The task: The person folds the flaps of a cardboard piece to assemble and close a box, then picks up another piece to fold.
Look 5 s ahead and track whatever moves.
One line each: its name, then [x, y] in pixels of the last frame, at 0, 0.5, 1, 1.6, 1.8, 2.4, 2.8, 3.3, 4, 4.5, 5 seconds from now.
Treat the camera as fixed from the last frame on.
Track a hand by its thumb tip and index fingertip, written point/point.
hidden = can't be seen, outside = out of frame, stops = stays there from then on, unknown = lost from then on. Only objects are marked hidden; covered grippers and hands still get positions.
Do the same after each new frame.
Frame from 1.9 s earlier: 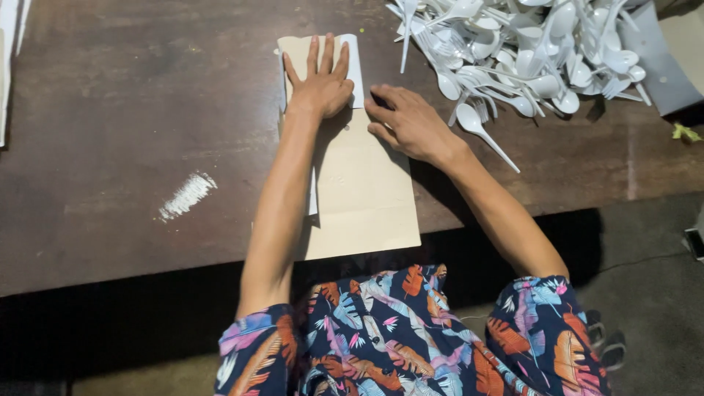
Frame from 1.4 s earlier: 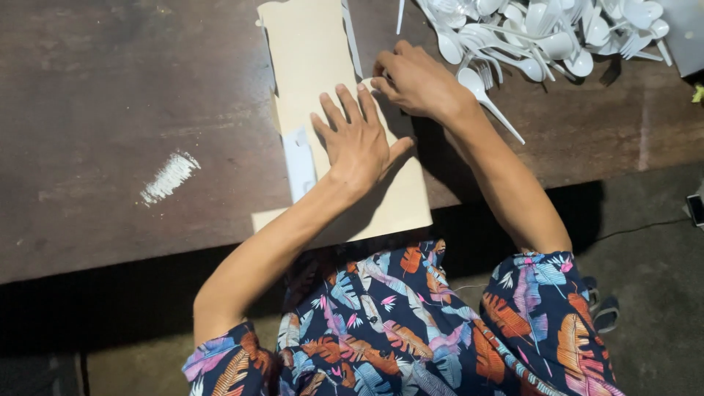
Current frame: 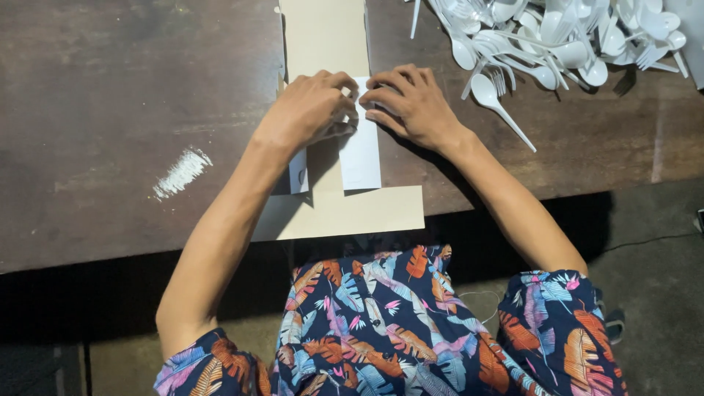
beige and white cardboard box: [333, 99] [331, 98] [331, 103] [331, 102] [331, 102] [331, 100] [327, 102] [325, 116] [320, 93] [325, 85] [324, 96]
left hand: [348, 134]/[353, 114] [347, 112]/[342, 106] [353, 153]/[344, 109] [351, 143]/[344, 104] [352, 143]/[346, 105] [352, 142]/[344, 106] [358, 123]/[346, 84] [269, 243]/[268, 205] [316, 168]/[290, 110] [314, 159]/[308, 115] [290, 139]/[285, 98]
right hand: [368, 115]/[366, 101] [365, 89]/[378, 76] [377, 166]/[376, 115] [373, 130]/[380, 88] [379, 161]/[385, 114] [368, 129]/[376, 81] [396, 226]/[396, 158] [402, 214]/[403, 163] [371, 167]/[360, 155] [344, 156]/[319, 120] [329, 164]/[306, 129]

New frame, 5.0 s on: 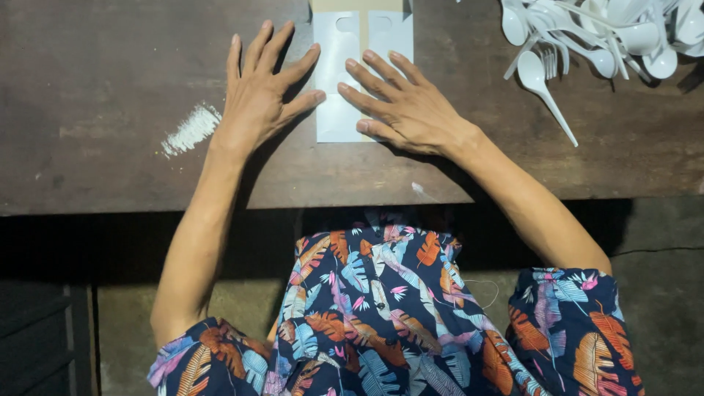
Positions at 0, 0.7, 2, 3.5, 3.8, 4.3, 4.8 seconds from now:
left hand: [321, 96]/[320, 49] [329, 93]/[318, 48] [375, 74]/[375, 21] [388, 99]/[403, 60] [388, 102]/[401, 58] [388, 102]/[401, 58] [392, 94]/[399, 41]
right hand: [359, 128]/[339, 87] [361, 128]/[339, 86] [359, 129]/[363, 60] [402, 76]/[422, 12] [399, 131]/[416, 63] [409, 73]/[434, 5] [409, 153]/[433, 58]

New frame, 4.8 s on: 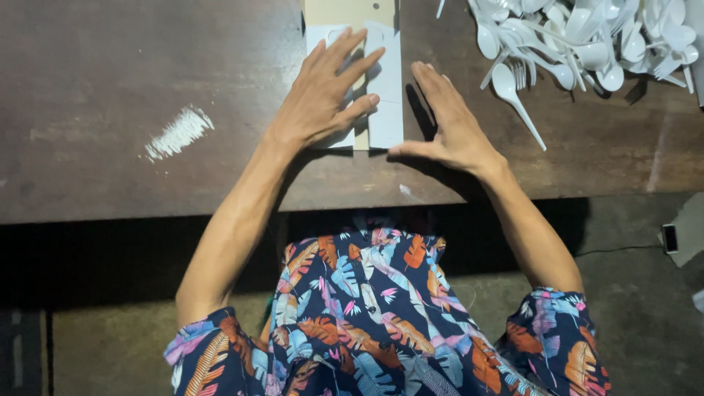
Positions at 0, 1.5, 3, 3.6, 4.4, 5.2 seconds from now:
beige and white cardboard box: [353, 55] [359, 44] [358, 36] [358, 40] [356, 33] [356, 28]
left hand: [377, 98]/[383, 50] [421, 85]/[399, 97] [437, 41]/[409, 74] [438, 42]/[410, 74] [305, 66]/[292, 85] [303, 54]/[306, 81]
right hand: [393, 155]/[415, 67] [418, 85]/[432, 44] [428, 64]/[431, 56] [428, 74]/[428, 60] [303, 53]/[323, 47] [309, 45]/[311, 60]

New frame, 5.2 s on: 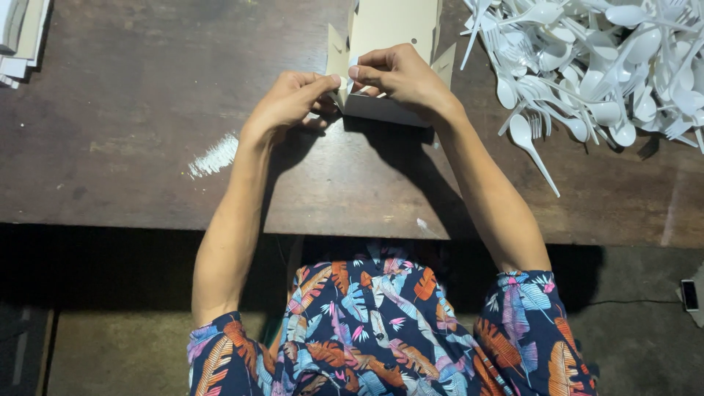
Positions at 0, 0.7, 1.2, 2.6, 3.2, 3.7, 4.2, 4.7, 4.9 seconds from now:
beige and white cardboard box: [391, 61] [386, 53] [383, 55] [383, 54] [391, 52] [388, 42] [393, 31] [393, 40] [395, 39]
left hand: [342, 78]/[341, 102] [345, 83]/[348, 103] [345, 89]/[342, 105] [343, 100]/[328, 84] [431, 17]/[412, 28] [427, 18]/[418, 31] [434, 61]/[429, 47] [434, 67]/[435, 50] [453, 59]/[437, 54]
right hand: [348, 71]/[348, 84] [348, 81]/[343, 87] [350, 85]/[346, 83] [351, 85]/[353, 61] [435, 54]/[444, 67] [441, 58]/[440, 66] [442, 49]/[436, 61] [442, 50]/[438, 60] [443, 49]/[444, 64]

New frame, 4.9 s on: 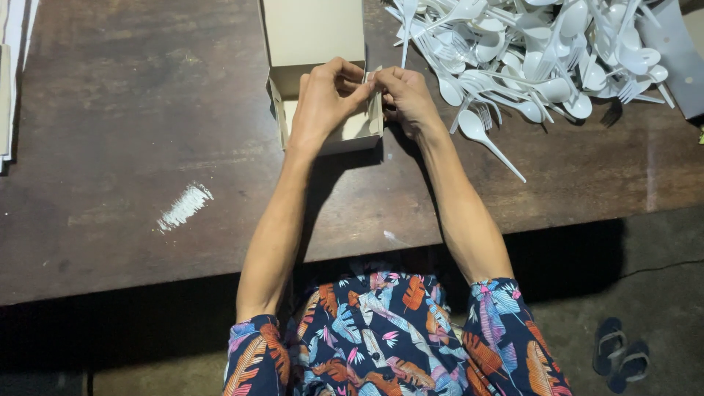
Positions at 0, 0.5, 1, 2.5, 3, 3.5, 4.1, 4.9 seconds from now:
left hand: [375, 82]/[363, 80] [370, 80]/[366, 84] [376, 86]/[371, 89] [299, 49]/[248, 70] [252, 77]/[238, 51] [246, 75]/[256, 52] [265, 82]/[253, 58] [271, 84]/[265, 73]
right hand: [370, 73]/[375, 85] [376, 72]/[373, 84] [375, 75]/[374, 78] [357, 81]/[364, 74] [356, 77]/[363, 74] [356, 75]/[367, 63] [270, 67]/[256, 56] [299, 50]/[296, 50]

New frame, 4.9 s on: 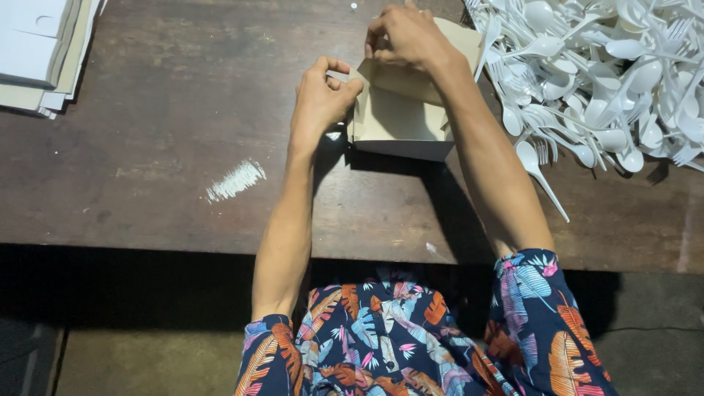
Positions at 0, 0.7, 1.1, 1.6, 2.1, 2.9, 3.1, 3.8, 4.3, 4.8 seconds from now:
left hand: [356, 85]/[350, 73] [359, 80]/[353, 70] [360, 86]/[362, 70] [367, 76]/[365, 69] [359, 78]/[362, 62] [366, 81]/[365, 70] [364, 81]/[360, 73] [362, 85]/[361, 76] [363, 81]/[360, 74] [357, 77]/[357, 72]
right hand: [377, 57]/[375, 56] [365, 86]/[368, 77] [375, 104]/[371, 92] [386, 57]/[383, 62] [375, 76]/[375, 81] [378, 80]/[371, 85] [374, 82]/[366, 88] [374, 85]/[363, 90] [368, 78]/[363, 92] [368, 83]/[362, 89]

